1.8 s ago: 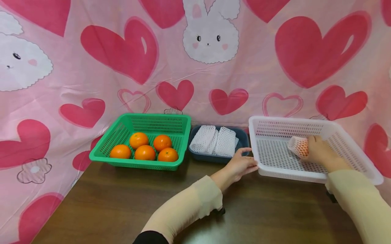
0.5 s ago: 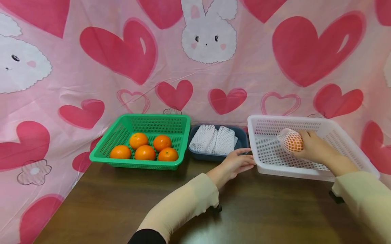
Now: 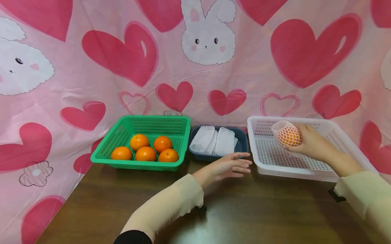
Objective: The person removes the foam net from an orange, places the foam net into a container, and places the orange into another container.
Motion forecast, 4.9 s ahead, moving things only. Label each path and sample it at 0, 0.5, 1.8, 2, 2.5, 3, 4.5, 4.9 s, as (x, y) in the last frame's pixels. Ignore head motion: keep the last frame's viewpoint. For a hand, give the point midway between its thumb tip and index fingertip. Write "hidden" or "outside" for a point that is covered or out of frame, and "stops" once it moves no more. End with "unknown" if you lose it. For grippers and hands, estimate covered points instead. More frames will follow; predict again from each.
orange: (289, 136) (274, 133) (227, 172) (222, 175) (217, 178) (217, 181) (211, 186) (209, 186)
white foam net: (287, 134) (273, 131) (225, 173) (220, 175) (217, 177) (218, 179) (212, 184) (212, 182)
left hand: (249, 159) (239, 158) (218, 166) (216, 169) (216, 171) (218, 175) (214, 176) (214, 181)
right hand: (290, 137) (274, 133) (226, 171) (221, 175) (218, 177) (220, 176) (219, 184) (217, 186)

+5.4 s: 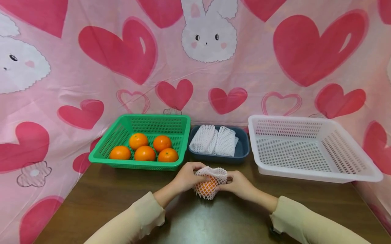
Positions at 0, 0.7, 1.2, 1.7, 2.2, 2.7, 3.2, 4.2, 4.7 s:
orange: (206, 185) (204, 185) (204, 184) (205, 185) (204, 185) (204, 185) (205, 184) (204, 184) (197, 182)
white foam net: (210, 182) (210, 178) (208, 173) (218, 152) (225, 136) (228, 138) stops
left hand: (210, 177) (209, 178) (209, 185) (207, 184) (207, 184) (207, 184) (207, 184) (207, 182) (198, 180)
right hand: (216, 186) (214, 181) (214, 174) (224, 157) (231, 140) (241, 135) (227, 140) (226, 146) (219, 144)

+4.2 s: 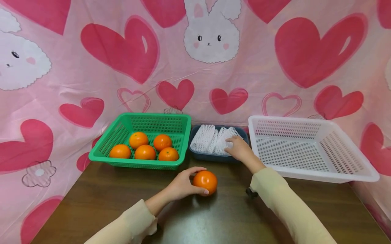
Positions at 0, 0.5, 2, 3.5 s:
orange: (205, 183) (198, 181) (150, 129) hidden
left hand: (207, 181) (199, 179) (149, 124) unknown
right hand: (226, 146) (219, 143) (183, 154) unknown

